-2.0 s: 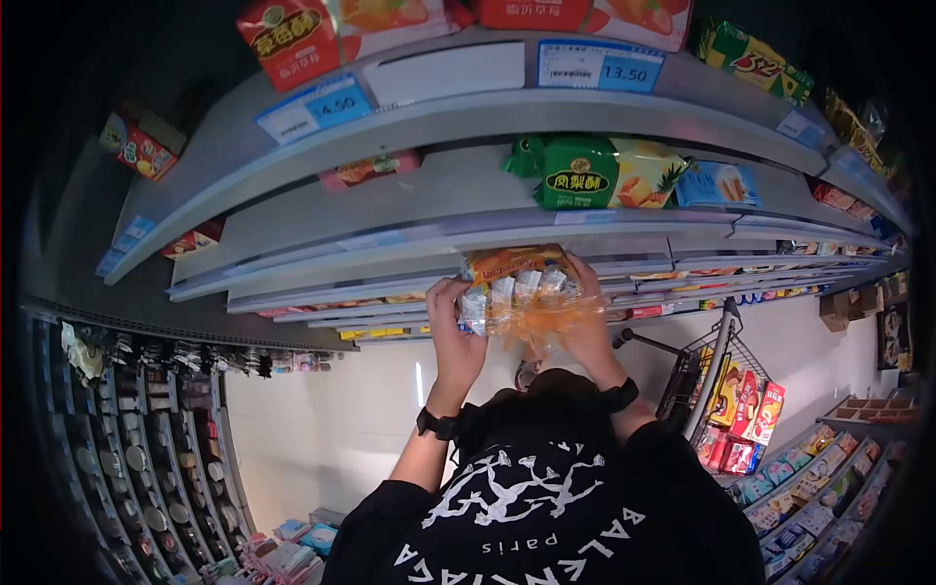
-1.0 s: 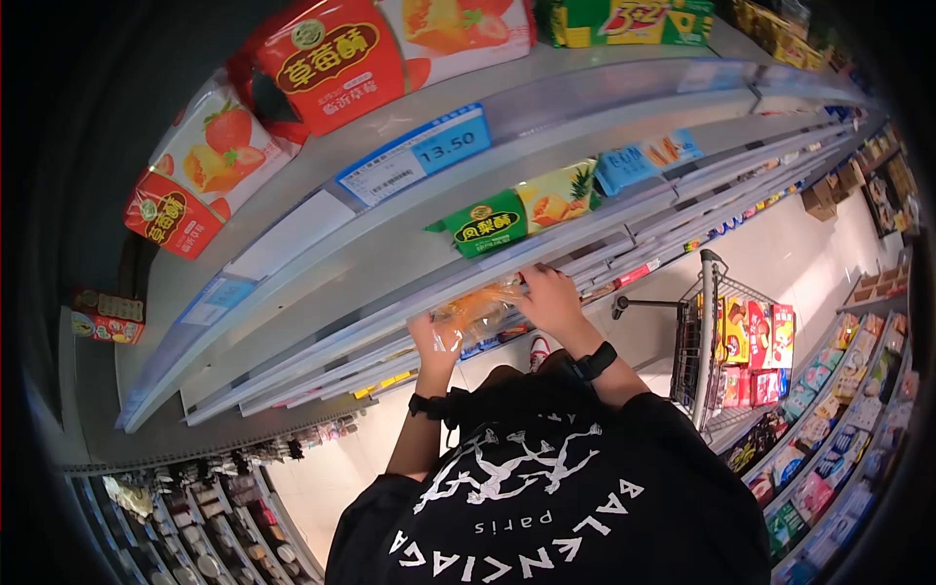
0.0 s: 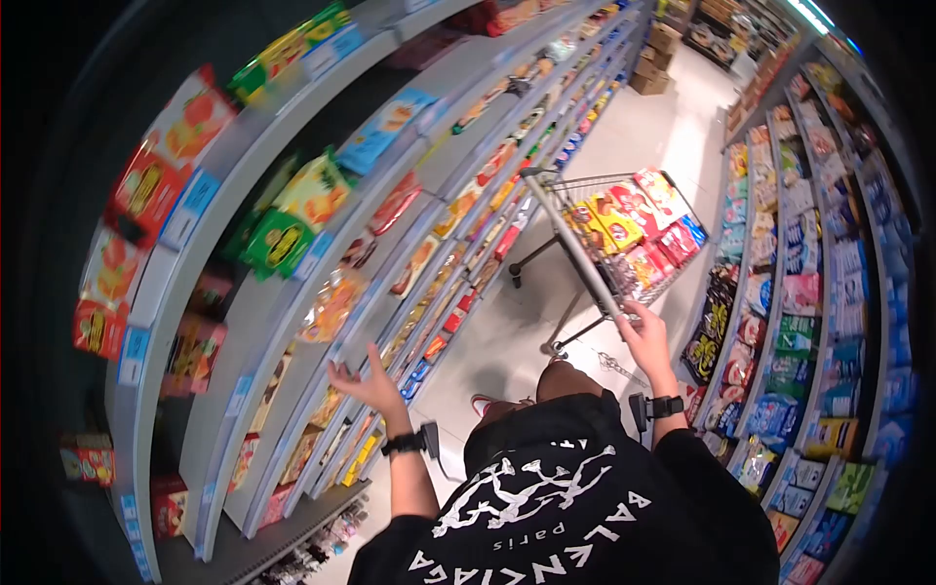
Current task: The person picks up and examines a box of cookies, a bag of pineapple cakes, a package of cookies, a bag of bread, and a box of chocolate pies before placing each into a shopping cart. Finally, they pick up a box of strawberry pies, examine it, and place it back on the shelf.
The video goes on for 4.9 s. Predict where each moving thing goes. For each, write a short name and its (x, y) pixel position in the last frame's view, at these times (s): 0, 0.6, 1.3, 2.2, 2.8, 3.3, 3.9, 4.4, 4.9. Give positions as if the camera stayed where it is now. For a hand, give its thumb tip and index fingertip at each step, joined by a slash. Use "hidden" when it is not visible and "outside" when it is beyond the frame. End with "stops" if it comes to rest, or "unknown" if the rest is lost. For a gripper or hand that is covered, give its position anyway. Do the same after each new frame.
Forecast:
brown and white bag of chocolate pies: (620, 273) (625, 272) (629, 273) (627, 353) (550, 375) (518, 355) (441, 400) (401, 409) (439, 376)
left hand: (374, 346)/(336, 360) (548, 388)/(528, 375) (558, 432)/(532, 429) (619, 390)/(577, 356) (540, 410)/(507, 397) (522, 392)/(459, 401) (418, 450)/(431, 403) (402, 442)/(381, 425) (429, 425)/(386, 401)
right hand: (620, 319)/(625, 305) (640, 294)/(633, 269) (638, 272)/(635, 255) (610, 276)/(588, 280) (584, 356)/(542, 315) (551, 364)/(524, 295) (474, 372)/(455, 332) (426, 407)/(411, 351) (485, 370)/(461, 321)

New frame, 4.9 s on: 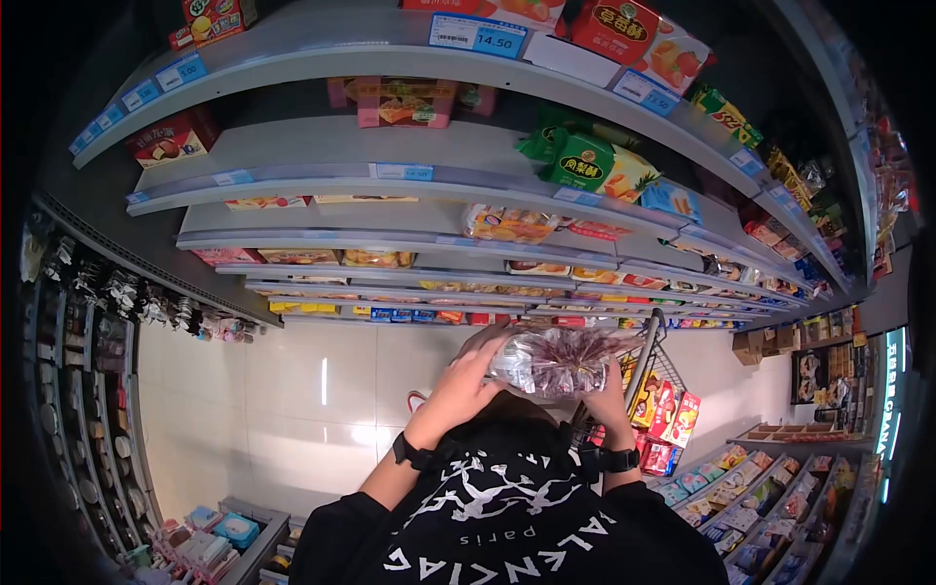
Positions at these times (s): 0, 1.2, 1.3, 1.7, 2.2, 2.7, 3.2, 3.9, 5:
brown and white bag of chocolate pies: (553, 363) (582, 257) (581, 255) (581, 260) (582, 253) (580, 246) (573, 250) (573, 234) (573, 234)
left hand: (505, 381)/(503, 332) (568, 267)/(546, 231) (566, 263)/(542, 229) (555, 253)/(538, 229) (559, 258)/(557, 223) (557, 242)/(556, 221) (588, 258)/(593, 235) (485, 344)/(485, 323) (598, 471)/(601, 455)
right hand: (565, 391)/(588, 348) (592, 263)/(598, 245) (596, 256)/(601, 238) (592, 260)/(602, 239) (586, 265)/(592, 241) (584, 252)/(592, 239) (572, 245)/(586, 234) (629, 380)/(645, 374) (624, 488)/(627, 476)

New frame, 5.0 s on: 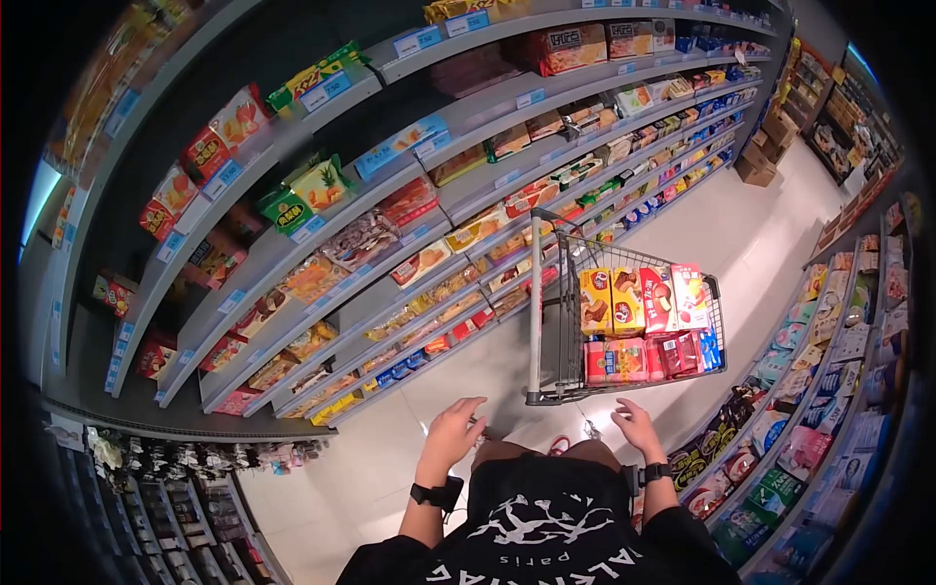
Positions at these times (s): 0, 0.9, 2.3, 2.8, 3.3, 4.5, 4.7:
red box of double-berry pies: (690, 297) (690, 297) (667, 280) (482, 551) outside (265, 552) (261, 542)
left hand: (485, 420)/(483, 401) (519, 400)/(516, 377) (551, 434)/(524, 422) outside outside (251, 578)/(253, 577) (251, 545)/(241, 546)
right hand: (611, 416)/(616, 400) (660, 408)/(669, 397) (708, 302)/(720, 282) (515, 530)/(491, 491) (416, 571)/(401, 543) (305, 541)/(263, 525) (297, 523)/(261, 494)

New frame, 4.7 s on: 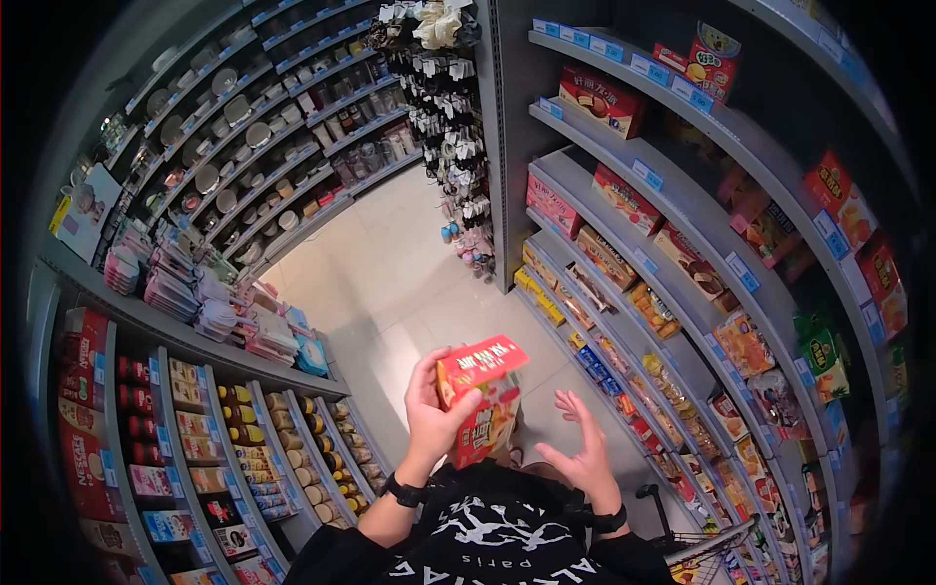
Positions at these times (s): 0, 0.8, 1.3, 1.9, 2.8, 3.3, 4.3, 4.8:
red box of double-berry pies: (480, 398) (541, 261) (568, 368) (564, 436) (578, 380) (602, 293) (593, 195) (610, 201)
left hand: (476, 393)/(448, 352) (477, 270)/(482, 263) (504, 351)/(509, 326) (502, 414)/(510, 366) (528, 339)/(532, 319) (569, 283)/(560, 239) (601, 188)/(592, 174) (581, 184)/(583, 171)
right hand: (536, 452)/(565, 394) (604, 273)/(614, 270) (631, 415)/(630, 394) (592, 479)/(645, 440) (634, 422)/(648, 394) (632, 330)/(656, 311) (638, 248)/(647, 247) (608, 220)/(637, 215)

